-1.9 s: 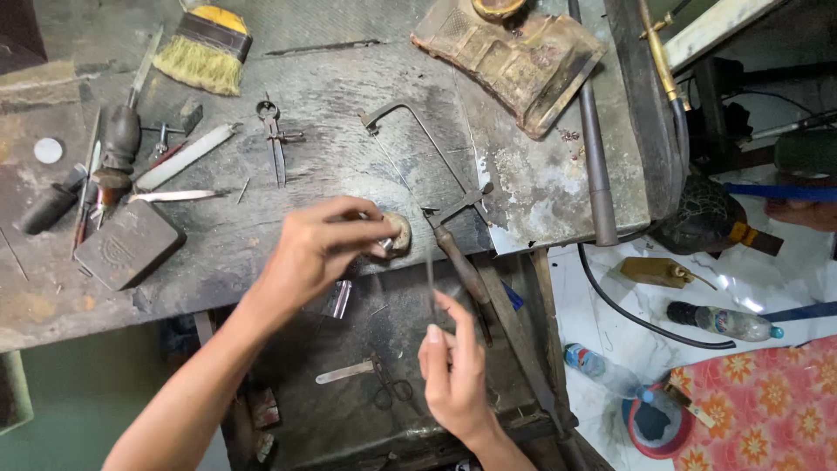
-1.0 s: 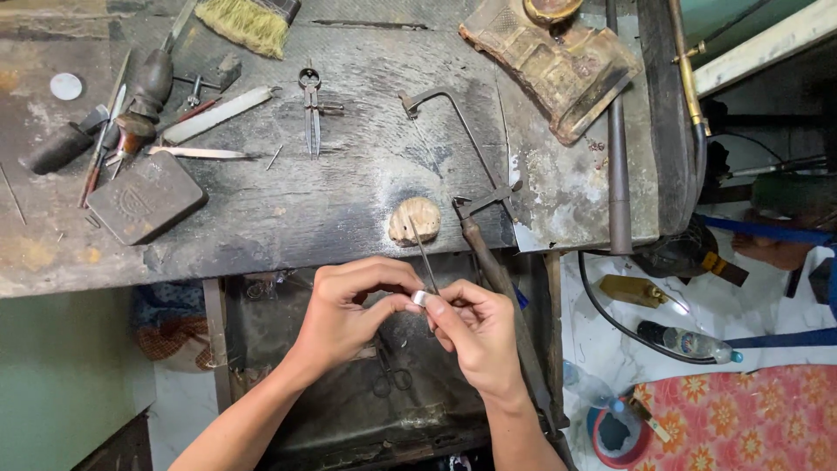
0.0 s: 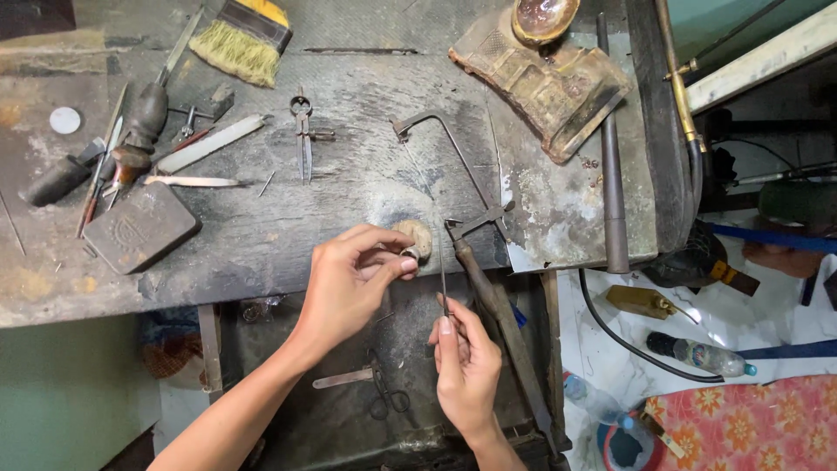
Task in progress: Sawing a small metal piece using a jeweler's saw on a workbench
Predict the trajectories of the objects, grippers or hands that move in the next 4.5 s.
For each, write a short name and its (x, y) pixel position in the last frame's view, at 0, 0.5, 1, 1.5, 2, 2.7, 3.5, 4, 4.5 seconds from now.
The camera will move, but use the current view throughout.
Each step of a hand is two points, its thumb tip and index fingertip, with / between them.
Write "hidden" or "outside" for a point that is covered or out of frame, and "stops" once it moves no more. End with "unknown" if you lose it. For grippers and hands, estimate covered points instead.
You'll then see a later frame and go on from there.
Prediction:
small silver ring: (409, 256) (408, 245) stops
red-handled needle file: (443, 288) (436, 285) (418, 275) (416, 262) (420, 233) (409, 276) (404, 284) (414, 240) (414, 260)
left hand: (411, 262)/(413, 248) (413, 254)/(413, 237) (418, 246)/(403, 234) (421, 246)/(402, 230) (419, 245)/(399, 234) stops
right hand: (443, 324)/(439, 301) (440, 320)/(441, 287) (418, 324)/(419, 293) (409, 308)/(413, 278) (413, 280)/(414, 251) (397, 325)/(400, 296) (391, 333)/(394, 301) (405, 288)/(407, 259) (407, 297)/(410, 271)

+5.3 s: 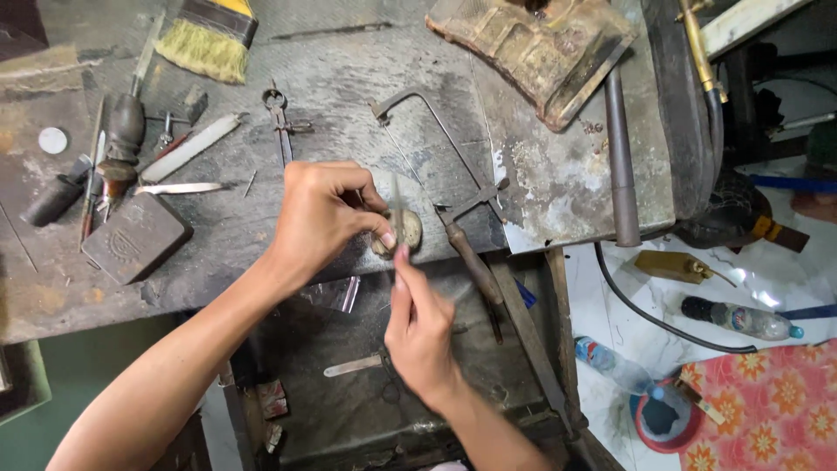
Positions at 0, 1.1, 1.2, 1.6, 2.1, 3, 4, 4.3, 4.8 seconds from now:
red-handled needle file: (399, 233) (400, 256) (396, 226) (398, 226) (397, 226) (401, 242) (401, 280) (404, 252) (403, 279)
right hand: (397, 282)/(396, 255) (392, 300)/(394, 275) (401, 274)/(393, 249) (399, 273)/(392, 252) (402, 277)/(393, 252) (397, 287)/(397, 264) (395, 328)/(395, 306) (398, 301)/(395, 275) (396, 326)/(398, 301)

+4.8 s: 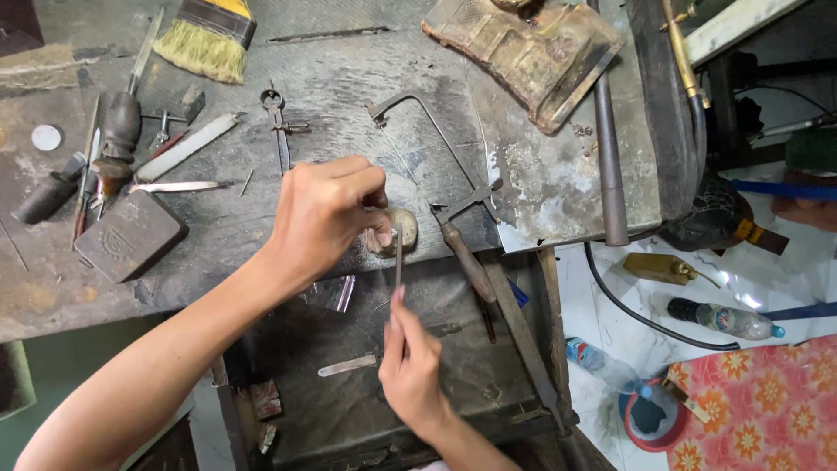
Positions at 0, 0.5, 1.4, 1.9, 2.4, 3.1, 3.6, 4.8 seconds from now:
red-handled needle file: (399, 276) (399, 277) (399, 270) (396, 250) (396, 227) (406, 274) (404, 257) (411, 277)
left hand: (394, 225)/(361, 208) (386, 219)/(367, 206) (388, 225)/(370, 211) (383, 218)/(369, 209) (403, 221)/(379, 216) (394, 209)/(366, 209) stops
right hand: (392, 323)/(393, 298) (394, 320)/(393, 300) (387, 312)/(392, 292) (392, 291)/(391, 269) (399, 268)/(390, 248) (408, 321)/(401, 296) (407, 307)/(400, 285) (417, 331)/(406, 303)

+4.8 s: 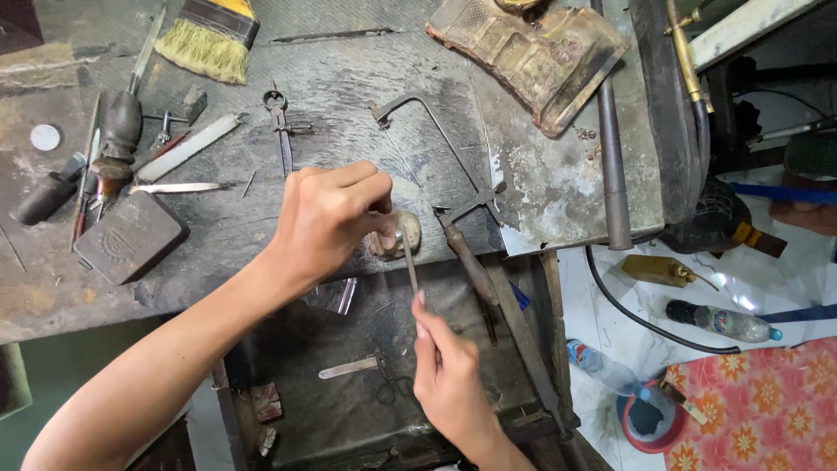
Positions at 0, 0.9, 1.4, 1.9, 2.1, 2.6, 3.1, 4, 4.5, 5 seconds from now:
red-handled needle file: (413, 279) (411, 284) (408, 282) (404, 265) (398, 236) (403, 265) (402, 283) (401, 285) (409, 282) (486, 194)
left hand: (398, 219)/(368, 208) (394, 217)/(364, 210) (389, 218)/(365, 209) (391, 219)/(371, 207) (391, 224)/(375, 212) (397, 227)/(365, 210) (395, 215)/(363, 206) (394, 228)/(375, 214) (402, 219)/(366, 215) (382, 239)/(397, 226)
right hand: (419, 333)/(408, 304) (419, 337)/(410, 308) (414, 333)/(404, 308) (405, 313)/(395, 291) (404, 285)/(390, 266) (400, 312)/(392, 292) (399, 333)/(397, 303) (404, 335)/(393, 312) (416, 335)/(407, 305) (497, 240)/(493, 220)

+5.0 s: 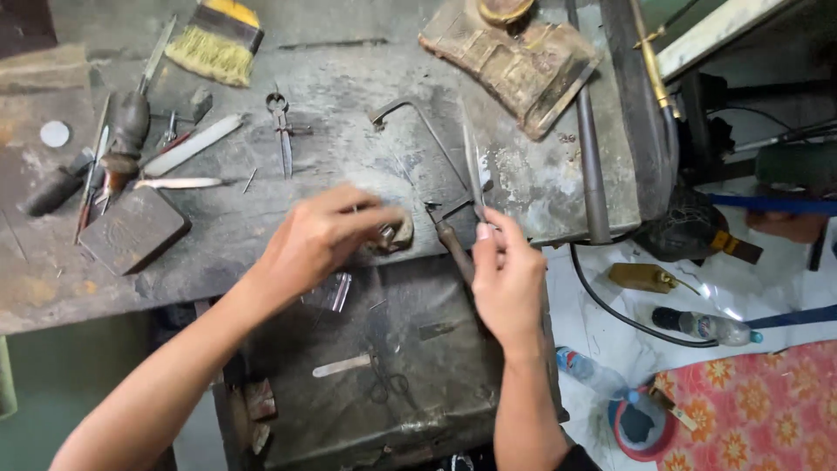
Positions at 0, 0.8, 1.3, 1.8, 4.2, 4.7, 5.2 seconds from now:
small silver ring: (387, 233) (375, 284) (321, 235) stops
red-handled needle file: (476, 190) (490, 175) (501, 190) stops
left hand: (380, 229)/(393, 218) (375, 295)/(371, 270) (321, 249)/(320, 226) (375, 317)/(384, 291) outside unknown
right hand: (486, 233)/(483, 216) (510, 211)/(517, 204) (467, 284)/(466, 274) (432, 311)/(433, 292) unknown

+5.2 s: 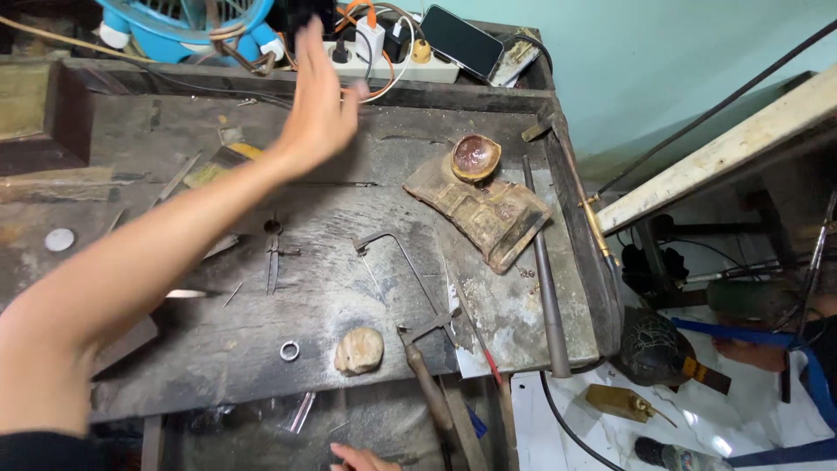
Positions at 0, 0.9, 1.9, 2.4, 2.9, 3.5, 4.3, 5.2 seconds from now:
small silver ring: (289, 351) (289, 351) (289, 351) (289, 351) (289, 351) (289, 351) (333, 358) (359, 397)
jeweler's saw: (428, 327) (428, 327) (417, 350) (373, 436) (373, 446) (411, 441) (466, 386) (415, 355)
white wax candle stick: (222, 245) (222, 245) (214, 247) (311, 417) (300, 416) (227, 299) (147, 246) (147, 246)
left hand: (357, 81)/(318, 22) outside (167, 289)/(178, 274) (281, 427)/(315, 418) (279, 420)/(313, 409) (212, 336)/(218, 311) (333, 376)/(329, 355) (354, 419)/(356, 388)
right hand: (337, 465)/(334, 445) outside/(369, 451) (409, 432)/(419, 354) outside/(373, 441) outside/(372, 450) outside/(406, 449) (435, 432)/(475, 385) (368, 411)/(419, 361)

